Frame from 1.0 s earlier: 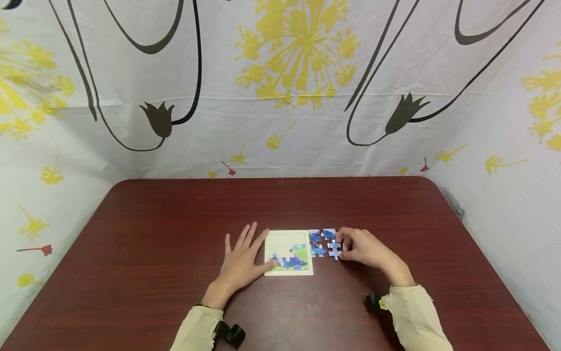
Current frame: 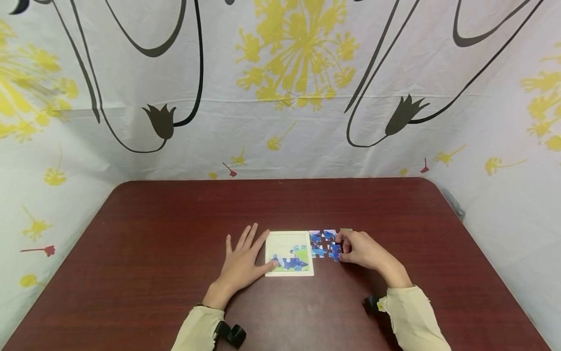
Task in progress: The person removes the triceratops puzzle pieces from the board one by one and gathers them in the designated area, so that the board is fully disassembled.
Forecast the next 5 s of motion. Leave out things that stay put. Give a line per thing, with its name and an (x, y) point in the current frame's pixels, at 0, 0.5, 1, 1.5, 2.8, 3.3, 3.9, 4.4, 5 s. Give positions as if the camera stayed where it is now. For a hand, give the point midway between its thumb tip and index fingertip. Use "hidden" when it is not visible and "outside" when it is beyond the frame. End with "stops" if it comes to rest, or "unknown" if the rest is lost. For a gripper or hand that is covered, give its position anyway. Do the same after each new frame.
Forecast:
green and light blue puzzle piece: (301, 253) (301, 253) (301, 253) (300, 251) (321, 243) (349, 238) (351, 246) stops
right hand: (344, 250) (341, 256) (307, 253) (306, 254) (328, 244) (357, 243) (359, 247) stops

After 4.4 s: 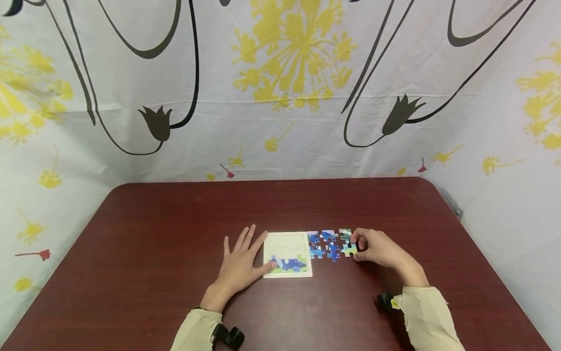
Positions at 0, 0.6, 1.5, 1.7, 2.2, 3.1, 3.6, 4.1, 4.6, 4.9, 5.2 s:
blue and green corner puzzle piece: (274, 264) (274, 264) (274, 264) (274, 264) (274, 264) (273, 264) (272, 263) (274, 260) (314, 253) (319, 264) (318, 267)
right hand: (358, 251) (358, 251) (327, 249) (302, 257) (281, 266) (281, 265) (280, 266) (282, 262) (321, 257) (327, 266) (327, 270)

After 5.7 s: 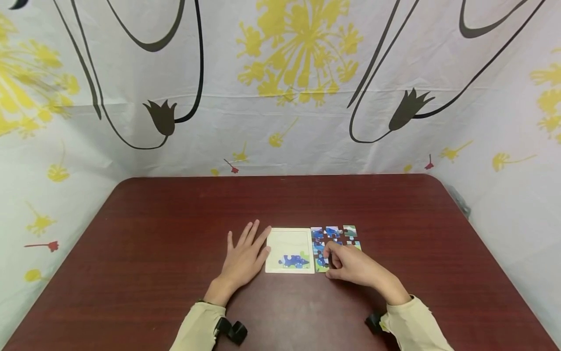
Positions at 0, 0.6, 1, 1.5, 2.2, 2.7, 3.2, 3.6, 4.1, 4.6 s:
dark blue edge puzzle piece: (290, 261) (290, 261) (290, 261) (290, 261) (290, 261) (290, 261) (291, 261) (289, 260) (313, 239) (341, 262)
right hand: (331, 267) (331, 268) (330, 267) (320, 263) (298, 259) (299, 260) (299, 261) (299, 259) (324, 240) (351, 260)

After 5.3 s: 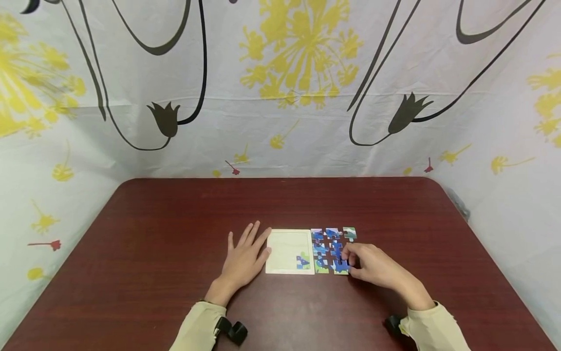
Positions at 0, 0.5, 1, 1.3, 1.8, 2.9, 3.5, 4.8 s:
green corner puzzle piece with blue tail: (302, 261) (302, 261) (302, 261) (302, 261) (302, 262) (341, 262) (361, 266) hidden
right hand: (353, 265) (352, 265) (340, 258) (315, 262) (309, 265) (347, 263) (369, 268) unknown

